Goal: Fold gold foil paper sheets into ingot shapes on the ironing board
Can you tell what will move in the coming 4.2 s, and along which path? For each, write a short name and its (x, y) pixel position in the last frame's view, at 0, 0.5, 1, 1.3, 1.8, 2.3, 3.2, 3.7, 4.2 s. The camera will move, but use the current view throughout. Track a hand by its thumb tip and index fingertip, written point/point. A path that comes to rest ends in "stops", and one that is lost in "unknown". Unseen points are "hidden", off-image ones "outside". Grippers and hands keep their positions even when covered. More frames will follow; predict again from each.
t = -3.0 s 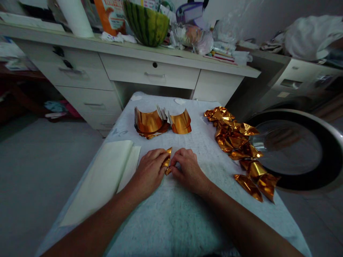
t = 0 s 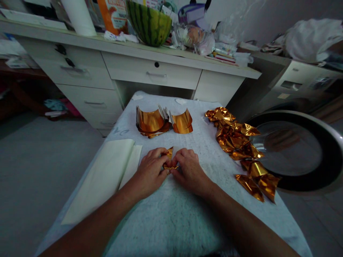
left hand: (167, 169)/(170, 167) (166, 170)/(171, 167) (166, 167)/(170, 167) (166, 167)/(171, 167) (168, 169)/(171, 166) (167, 171)/(170, 168) (163, 174)/(175, 171) (165, 172)/(174, 166) (161, 157)/(167, 159)
right hand: (173, 170)/(172, 166) (172, 169)/(173, 165) (173, 169)/(173, 165) (175, 168)/(173, 166) (175, 168)/(173, 165) (173, 168)/(176, 159) (180, 153)/(175, 151) (185, 154)/(182, 156) (186, 161)/(180, 161)

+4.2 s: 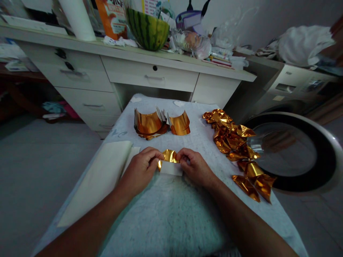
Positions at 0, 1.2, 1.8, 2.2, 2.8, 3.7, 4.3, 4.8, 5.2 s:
left hand: (158, 158)/(164, 161) (160, 163)/(167, 163) (162, 164)/(168, 165) (159, 166)/(168, 166) (160, 167)/(171, 167) (159, 167)/(171, 165) (160, 167)/(171, 167) (160, 168)/(173, 166) (168, 167)/(170, 169)
right hand: (183, 162)/(177, 162) (175, 175)/(175, 166) (184, 172)/(175, 166) (185, 171)/(175, 167) (183, 176)/(174, 167) (181, 173)/(175, 169) (181, 170)/(176, 168) (181, 176)/(175, 173) (176, 170)/(174, 172)

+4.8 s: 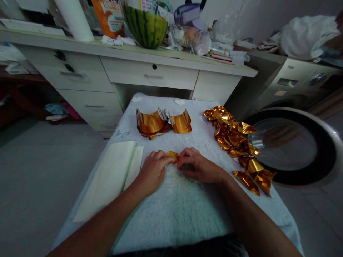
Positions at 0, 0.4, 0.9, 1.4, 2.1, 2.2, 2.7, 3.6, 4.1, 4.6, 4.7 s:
left hand: (163, 166)/(175, 163) (171, 165)/(173, 166) (175, 168)/(173, 166) (173, 168)/(176, 164) (174, 167)/(175, 165) (175, 167)/(176, 165) (175, 168)/(174, 170) (174, 168)/(173, 168) stops
right hand: (184, 173)/(178, 170) (179, 168)/(178, 169) (178, 165)/(178, 166) (179, 166)/(178, 165) (182, 166)/(178, 165) (182, 167)/(178, 166) (180, 167)/(178, 166) (180, 165)/(178, 165) (183, 165)/(178, 164) stops

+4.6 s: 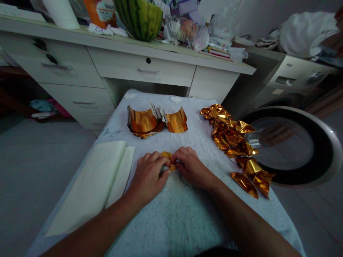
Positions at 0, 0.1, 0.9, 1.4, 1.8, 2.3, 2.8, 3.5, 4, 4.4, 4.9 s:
left hand: (167, 169)/(170, 168) (167, 168)/(170, 168) (168, 169)/(170, 165) (167, 168)/(171, 168) (166, 170)/(170, 167) (166, 169)/(171, 167) (163, 167)/(169, 167) (156, 162)/(162, 161) (165, 164)/(165, 164) (161, 168)/(165, 158) (161, 166)/(163, 169)
right hand: (179, 164)/(171, 165) (178, 164)/(171, 165) (177, 165)/(171, 164) (174, 167)/(171, 165) (175, 167)/(171, 165) (181, 166)/(171, 164) (172, 171)/(170, 167) (171, 171)/(170, 172) (179, 163)/(175, 166) stops

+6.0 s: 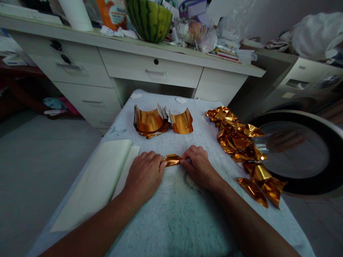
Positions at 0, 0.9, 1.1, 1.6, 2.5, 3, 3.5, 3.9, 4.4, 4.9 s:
left hand: (165, 162)/(161, 166) (164, 161)/(159, 166) (163, 161)/(159, 167) (161, 163)/(165, 161) (160, 163)/(167, 159) (158, 163)/(167, 159) (158, 162)/(167, 159) (159, 165)/(167, 160) (165, 165)/(168, 159) (166, 158)/(170, 159)
right hand: (181, 160)/(182, 163) (180, 157)/(183, 161) (180, 157)/(184, 161) (181, 158)/(186, 159) (166, 160)/(174, 158) (175, 161)/(176, 159) (183, 159)/(182, 153) (186, 158)/(183, 154) (178, 161)/(175, 158) (178, 156)/(174, 160)

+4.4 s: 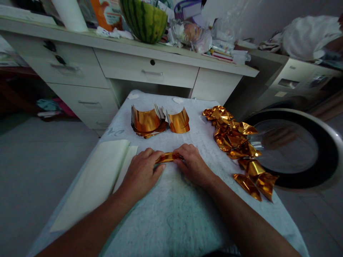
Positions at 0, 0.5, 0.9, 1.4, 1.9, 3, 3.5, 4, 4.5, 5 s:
left hand: (163, 164)/(165, 158) (163, 156)/(167, 157) (164, 160)/(168, 156) (164, 158)/(167, 157) (161, 156)/(167, 152) (161, 157)/(166, 159) (159, 157)/(163, 160) (158, 159)/(162, 157) (158, 160)/(163, 154) (163, 155)/(168, 153)
right hand: (175, 160)/(172, 157) (175, 155)/(172, 158) (177, 155)/(174, 159) (177, 157)/(172, 158) (176, 158)/(172, 159) (176, 155)/(173, 157) (174, 157)/(170, 158) (173, 158)/(168, 154) (173, 158)/(168, 155) (175, 156)/(171, 150)

